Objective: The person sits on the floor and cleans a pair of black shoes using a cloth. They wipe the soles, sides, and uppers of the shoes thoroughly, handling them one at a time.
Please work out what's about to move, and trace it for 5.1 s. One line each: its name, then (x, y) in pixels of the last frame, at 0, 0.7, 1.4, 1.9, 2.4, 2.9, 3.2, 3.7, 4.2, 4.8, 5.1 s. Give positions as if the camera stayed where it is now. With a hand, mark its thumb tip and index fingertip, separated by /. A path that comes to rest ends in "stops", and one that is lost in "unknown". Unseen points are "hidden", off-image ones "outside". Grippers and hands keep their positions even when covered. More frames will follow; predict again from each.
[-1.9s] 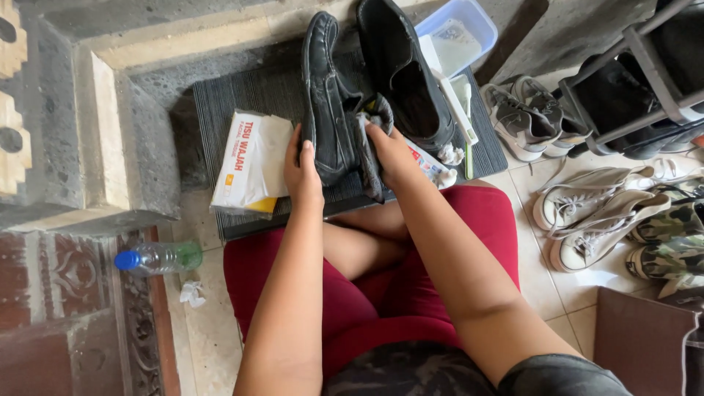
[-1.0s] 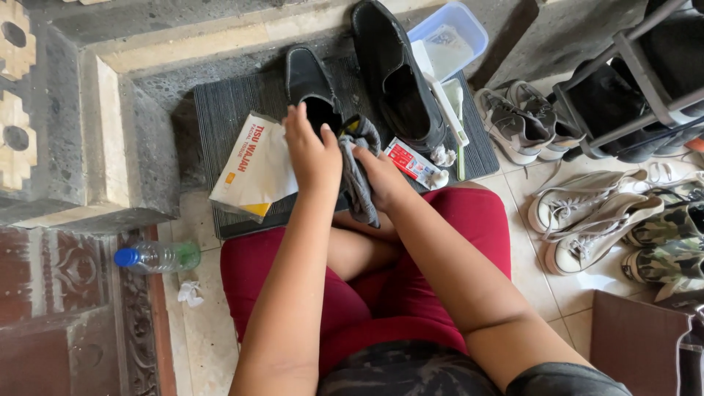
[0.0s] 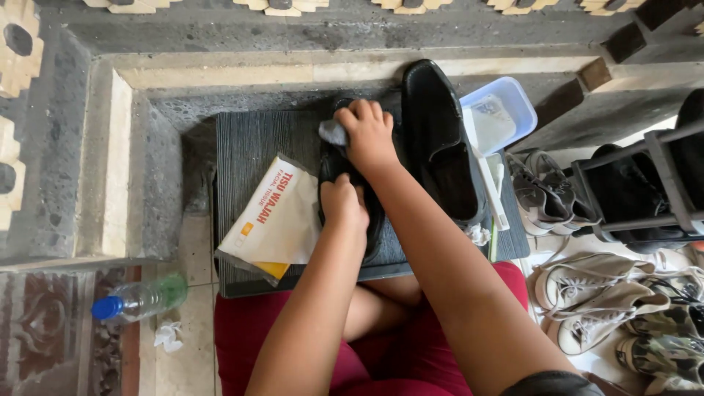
black leather loafer: (345, 167) (349, 164) (342, 164) (346, 159) (348, 158) (343, 158) (346, 156) (367, 171) (369, 174) (381, 159) (369, 143)
grey cleaning cloth: (334, 131) (344, 165) (334, 123) (361, 116) (376, 165) (358, 102) (374, 148) (397, 219) (419, 232) (400, 226) (370, 185)
left hand: (348, 171)/(331, 180) (347, 167)/(333, 173) (339, 166)/(325, 175) (334, 174)/(333, 168) (336, 174)/(335, 166) (334, 163)/(317, 178) (338, 160)/(320, 172) (367, 160)/(365, 179) (377, 230)/(368, 221) (384, 226)/(371, 203) (370, 222)/(369, 201)
right hand: (348, 132)/(339, 119) (363, 177)/(349, 157) (351, 129)/(348, 114) (367, 129)/(374, 115) (378, 177)/(384, 162) (364, 113)/(369, 93) (378, 156)/(383, 137) (397, 223)/(403, 199) (411, 235)/(434, 205) (402, 243)/(414, 217) (386, 195)/(388, 176)

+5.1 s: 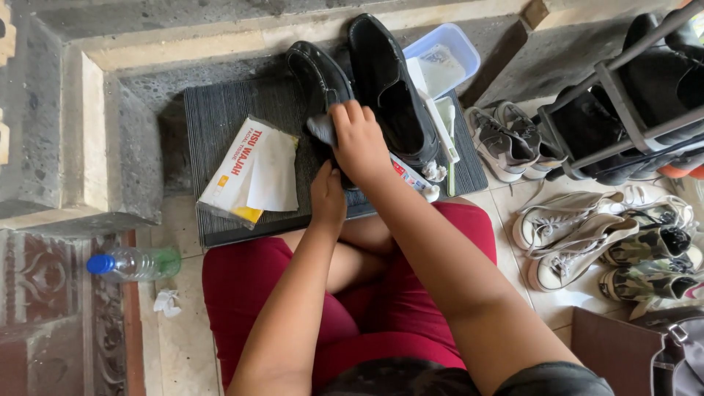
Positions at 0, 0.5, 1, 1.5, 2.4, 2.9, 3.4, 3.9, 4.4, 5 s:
black leather loafer: (323, 97) (324, 118) (332, 106) (326, 101) (327, 115) (325, 113) (330, 104) (340, 104) (339, 103) (332, 107)
grey cleaning cloth: (321, 128) (328, 69) (340, 160) (336, 119) (343, 38) (336, 87) (340, 144) (360, 156) (361, 156) (354, 170)
left hand: (333, 169)/(333, 154) (335, 173)/(345, 170) (331, 174)/(344, 163) (331, 170)/(345, 162) (334, 173)/(343, 176) (332, 176)/(346, 158) (333, 174)/(340, 158) (341, 177)/(348, 168) (340, 175)/(338, 159) (332, 174)/(330, 159)
right hand: (339, 138)/(334, 116) (331, 82)/(336, 60) (344, 174)/(346, 152) (340, 132)/(347, 111) (341, 46)/(350, 31) (338, 99)/(343, 79) (342, 156)/(346, 133) (362, 163)/(365, 144) (362, 157)/(367, 141) (347, 177)/(362, 161)

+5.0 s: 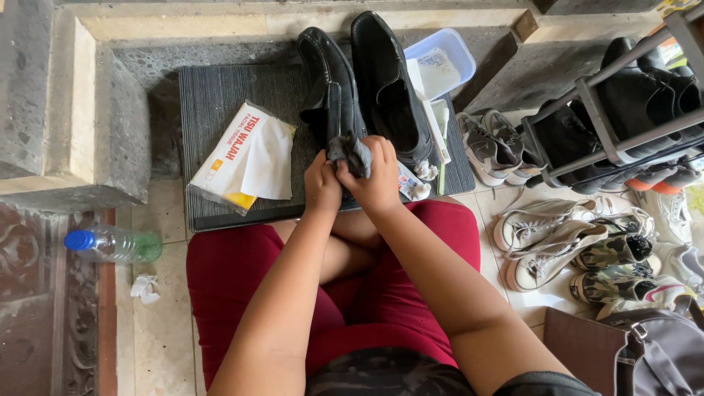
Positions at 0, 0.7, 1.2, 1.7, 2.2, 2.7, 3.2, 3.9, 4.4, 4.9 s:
black leather loafer: (330, 95) (328, 94) (330, 101) (331, 87) (340, 92) (347, 92) (339, 92) (346, 86) (339, 102) (328, 97)
grey cleaning cloth: (351, 154) (349, 109) (348, 38) (339, 117) (363, 156) (396, 137) (396, 84) (379, 143) (420, 110) (367, 143)
left hand: (326, 160)/(324, 147) (328, 153)/(325, 143) (334, 159)/(334, 170) (334, 157)/(333, 147) (341, 162)/(338, 149) (353, 111)/(360, 104) (370, 130)/(379, 121) (326, 106)/(343, 92) (329, 122)/(334, 107) (327, 141)/(329, 125)
right hand: (343, 161)/(360, 145) (344, 119)/(360, 104) (351, 56)/(340, 26) (339, 116)/(333, 106) (364, 146)/(355, 136) (379, 133)/(405, 120) (403, 78)/(397, 52) (372, 143)/(379, 137) (437, 100)/(455, 97) (356, 133)/(382, 108)

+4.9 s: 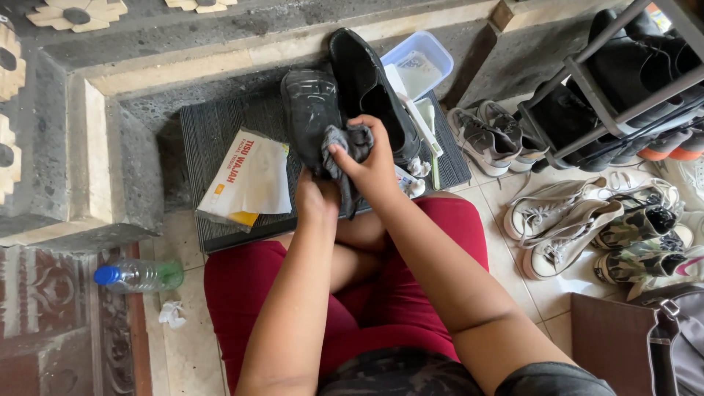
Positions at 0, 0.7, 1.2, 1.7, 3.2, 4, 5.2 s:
grey cleaning cloth: (345, 154) (355, 152) (389, 138) (354, 158) (315, 83) (315, 162) (301, 53)
left hand: (315, 156)/(316, 141) (343, 178)/(316, 147) (336, 169)/(308, 148) (316, 165)/(292, 157) (314, 172)/(301, 144) (303, 173)/(294, 145) (308, 166)/(295, 143)
right hand: (334, 146)/(355, 119) (346, 147)/(355, 135) (399, 125)/(410, 112) (340, 163)/(345, 127) (320, 91)/(312, 72) (311, 166)/(305, 152) (301, 50)/(303, 33)

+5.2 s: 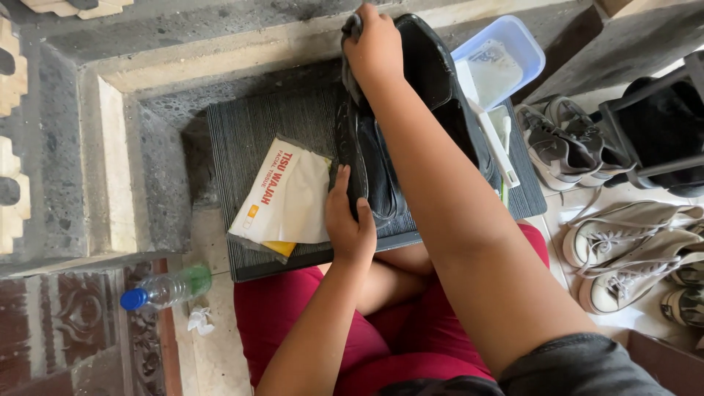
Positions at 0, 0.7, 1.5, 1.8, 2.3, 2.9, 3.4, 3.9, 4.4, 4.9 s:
black leather loafer: (361, 148) (376, 131) (382, 135) (375, 134) (365, 145) (353, 142) (355, 142) (356, 143) (358, 144) (361, 151)
grey cleaning cloth: (352, 44) (375, 179) (381, 188) (375, 188) (396, 178) (382, 160) (384, 145) (384, 133) (381, 102) (358, 108)
right hand: (353, 40)/(358, 17) (366, 179)/(365, 165) (368, 180)/(373, 151) (366, 177)/(367, 149) (372, 159)/(382, 135) (359, 148)/(369, 132) (364, 128)/(376, 112) (365, 108)/(383, 95) (372, 71)/(387, 56) (346, 106)/(358, 89)

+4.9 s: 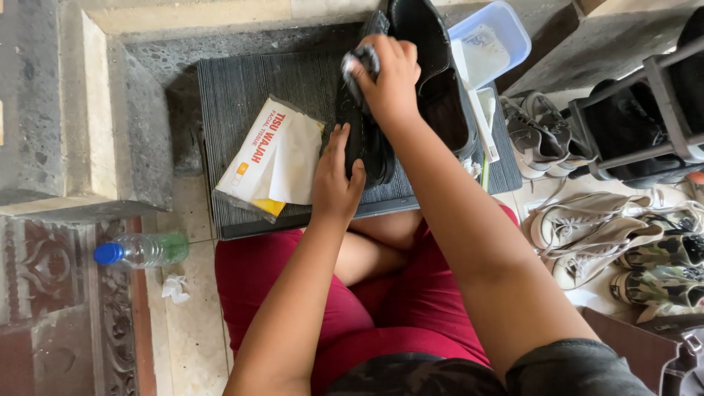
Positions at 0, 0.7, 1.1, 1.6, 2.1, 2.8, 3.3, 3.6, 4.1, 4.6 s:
black leather loafer: (361, 110) (376, 103) (364, 96) (369, 99) (367, 80) (353, 89) (352, 84) (359, 80) (354, 95) (357, 96)
grey cleaning cloth: (360, 68) (404, 159) (427, 164) (448, 168) (431, 168) (357, 11) (342, 92) (350, 108) (347, 58) (348, 66)
left hand: (356, 161)/(346, 128) (357, 160)/(347, 126) (337, 152)/(327, 129) (339, 168)/(341, 142) (378, 100)/(368, 102) (347, 106)/(353, 115) (340, 92)/(340, 103) (333, 92)/(343, 104) (322, 96)/(346, 107) (318, 74)/(334, 103)
right hand: (349, 64)/(361, 49) (421, 128)/(404, 129) (436, 137)/(409, 138) (458, 141)/(420, 145) (465, 138)/(418, 143) (349, 18)/outside (342, 94)/(346, 77) (348, 122)/(347, 90) (351, 62)/(352, 50) (350, 75)/(355, 58)

